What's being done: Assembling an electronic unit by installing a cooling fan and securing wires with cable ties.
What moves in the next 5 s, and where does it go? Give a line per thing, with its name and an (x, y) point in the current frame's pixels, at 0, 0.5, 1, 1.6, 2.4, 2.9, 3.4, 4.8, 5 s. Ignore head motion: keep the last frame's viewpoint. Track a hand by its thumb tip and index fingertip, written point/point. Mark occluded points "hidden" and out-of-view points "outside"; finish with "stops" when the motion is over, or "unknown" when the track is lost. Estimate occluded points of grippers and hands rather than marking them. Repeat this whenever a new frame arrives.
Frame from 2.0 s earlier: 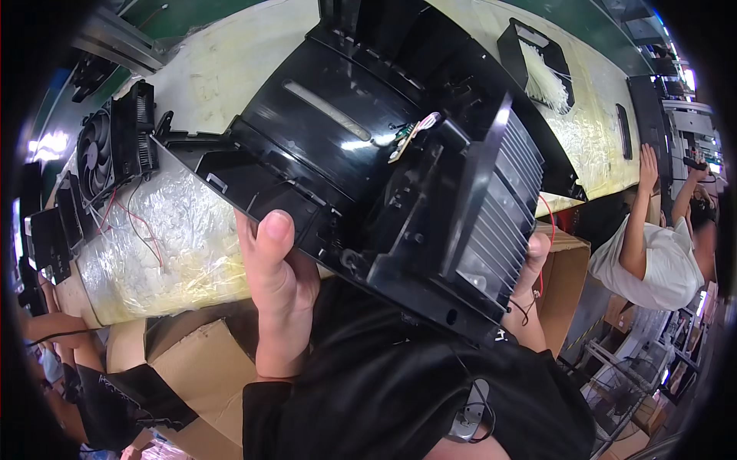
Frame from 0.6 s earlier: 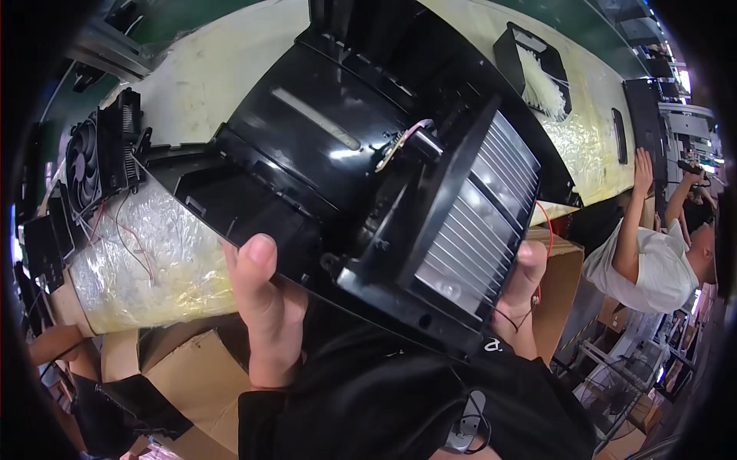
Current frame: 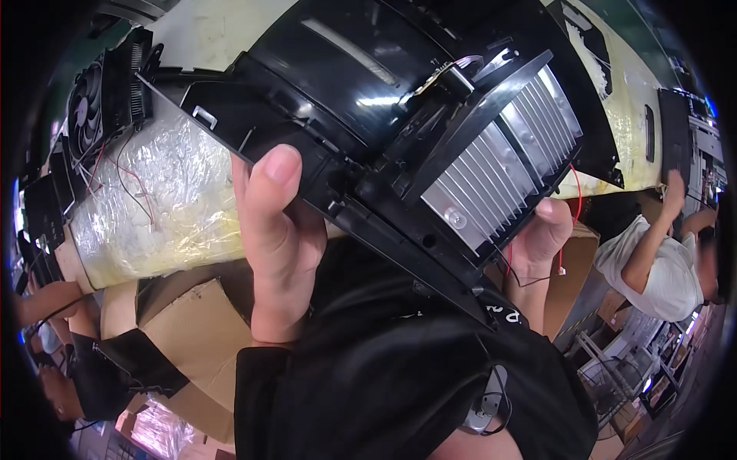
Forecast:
black plastic housing shell: (346, 86) (401, 105) (482, 146) hidden hidden hidden hidden hidden hidden
black fan and heatsink module: (484, 161) (452, 129) (517, 131) hidden hidden hidden hidden hidden hidden
black plastic housing shell: hidden hidden hidden hidden hidden hidden (365, 68) (175, 246) (175, 246)
black fan and heatsink module: (109, 98) (109, 98) (109, 98) (109, 98) (109, 98) (109, 98) (139, 59) (135, 81) (132, 79)
left hand: (285, 153)/(277, 90) (223, 11)/(278, 7) (298, 139)/(344, 93) unknown
right hand: (543, 199)/(511, 155) (542, 195)/(489, 158) (583, 68)/(544, 48) unknown

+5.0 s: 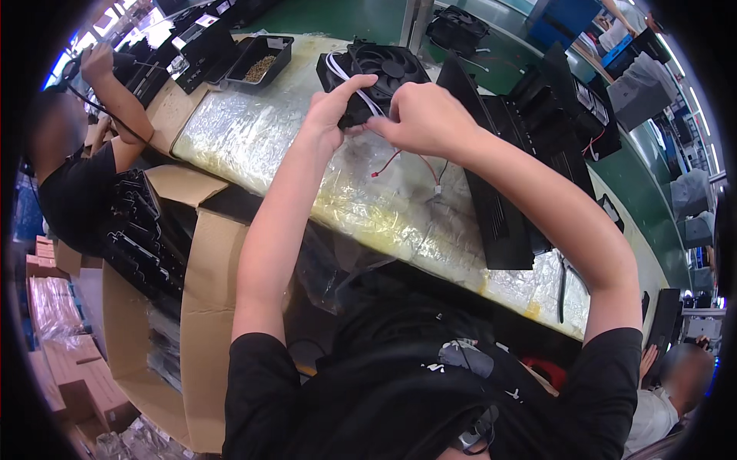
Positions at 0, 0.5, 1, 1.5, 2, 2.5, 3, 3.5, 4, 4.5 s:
black plastic housing shell: (512, 178) (512, 178) (512, 178) (512, 178) (520, 179) (498, 166) (489, 161) (485, 164) (476, 165) (482, 170)
black fan and heatsink module: (374, 80) (379, 82) (316, 50) (633, 119) (591, 293) (556, 278) (547, 239) (533, 235) (526, 236) (523, 235)
left hand: (374, 78)/(369, 87) (368, 80)/(359, 88) (350, 69)/(294, 62) (467, 86)/(423, 37) (507, 159)/(459, 128) (475, 139)/(428, 123) (475, 175)/(437, 149) (466, 183)/(439, 158) (460, 183)/(436, 165) (456, 183)/(444, 176)
right hand: (385, 116)/(405, 123) (383, 151)/(403, 156) (386, 89)/(362, 24) (671, 185)/(640, 142) (622, 329)/(611, 286) (611, 320)/(584, 270) (594, 279)/(569, 240) (564, 268)/(537, 238) (555, 263)/(531, 241) (548, 269)/(522, 247)

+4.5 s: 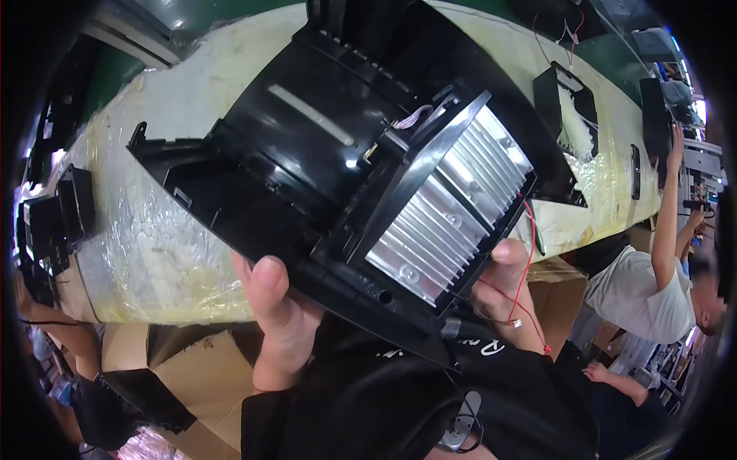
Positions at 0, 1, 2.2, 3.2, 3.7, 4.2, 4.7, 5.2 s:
black plastic housing shell: (328, 138) (331, 139) (343, 14) outside stops
black fan and heatsink module: (438, 207) (435, 192) outside outside outside stops
black fan and heatsink module: outside outside outside outside outside hidden (667, 250) (628, 241)
left hand: (269, 260)/(280, 191) (248, 190)/(262, 148) (181, 83)/(222, 24) unknown
right hand: (495, 243)/(451, 193) (513, 245)/(474, 200) outside outside outside unknown

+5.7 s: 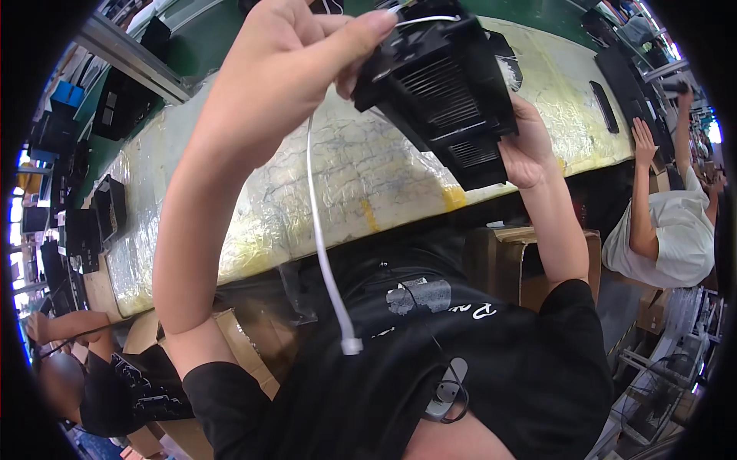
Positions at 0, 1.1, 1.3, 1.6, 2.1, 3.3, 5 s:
black fan and heatsink module: (443, 92) (438, 90) (451, 101) (451, 95) (429, 135) (347, 141) (347, 141)
white cable tie: hidden hidden hidden hidden hidden (468, 82) (293, 123)
left hand: (395, 20)/(382, 1) outside/(408, 5) (385, 16)/(388, 32) (409, 22)/(403, 2) (311, 187)/(311, 149) (284, 173)/(278, 154) (298, 182)/(299, 162)
right hand: (497, 73)/(456, 71) (499, 82)/(441, 82) (500, 83)/(441, 81) (503, 101)/(455, 85) (457, 168)/(453, 133) (478, 78)/(473, 72) (288, 112)/(290, 110)

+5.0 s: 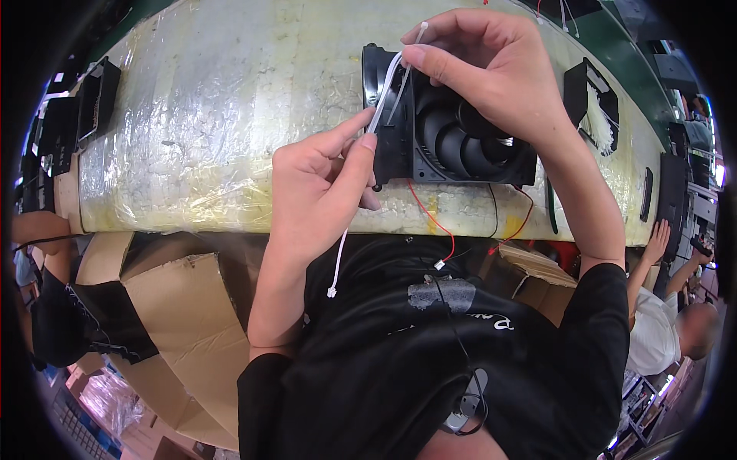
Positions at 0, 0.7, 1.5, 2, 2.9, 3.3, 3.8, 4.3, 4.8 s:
green-handled cutting pliers: (550, 207) (550, 207) (550, 207) (550, 207) (550, 207) (550, 207) (550, 207) (550, 207) (541, 174)
white cable tie: (408, 69) (390, 112) (391, 122) (392, 124) (391, 123) (389, 123) (387, 136) (391, 109) (385, 126)
left hand: (372, 143)/(378, 115) (381, 156)/(378, 119) (383, 131)/(388, 119) (390, 141)/(377, 103) (397, 136)/(373, 92) (394, 129)/(371, 87) (379, 145)/(379, 134) (361, 119)/(372, 104) (372, 129)/(374, 115)
right hand: (412, 53)/(410, 50) (404, 99)/(400, 91) (421, 116)/(400, 103) (423, 102)/(390, 79) (407, 105)/(392, 90) (412, 105)/(414, 97) (401, 145)/(411, 132) (416, 147)/(424, 138) (537, 200)/(563, 169)

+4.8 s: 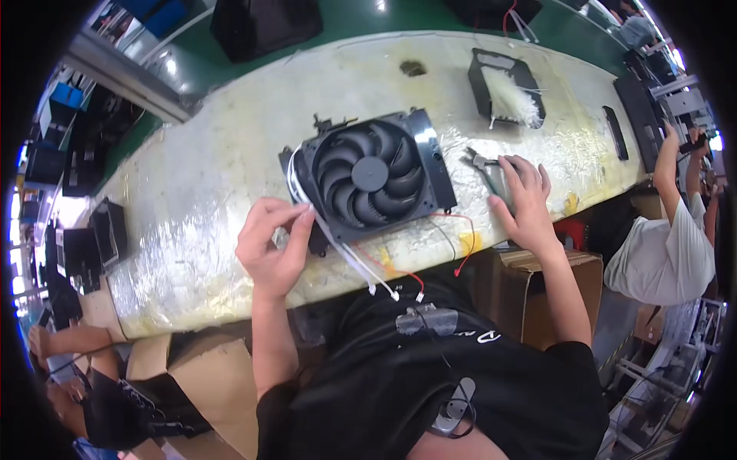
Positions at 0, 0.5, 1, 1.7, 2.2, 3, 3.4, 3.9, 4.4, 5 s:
black fan and heatsink module: (368, 175) (368, 175) (368, 175) (368, 175) (368, 175) (368, 175) (368, 175) (364, 148) (529, 115) (506, 184)
green-handled cutting pliers: (489, 175) (428, 199) (349, 208) (349, 209) (342, 211) (537, 160) (530, 160) (520, 158) hidden hidden
white cable tie: (309, 209) (292, 204) (292, 210) (293, 208) (295, 209) (300, 221) (300, 221) (313, 164) hidden hidden
black plastic housing shell: (265, 25) (265, 25) (265, 25) (265, 25) (265, 25) (265, 25) (265, 25) (265, 25) outside (353, 15)
left hand: (310, 211)/(304, 202) (295, 200)/(295, 199) (298, 201)/(296, 199) (299, 198)/(296, 198) (299, 197)/(296, 197) (243, 323)/(247, 328) (293, 268)/(283, 257) (251, 351)/(255, 358) outside (253, 16)/(276, 24)
right hand: (496, 200)/(506, 160) (466, 210)/(421, 162) (419, 204)/(355, 167) (419, 208)/(367, 164) (411, 209)/(363, 169) (525, 165)/(529, 134) (450, 194)/(441, 158) (400, 187)/(369, 125) (582, 156)/(538, 114) (540, 223)/(497, 191)

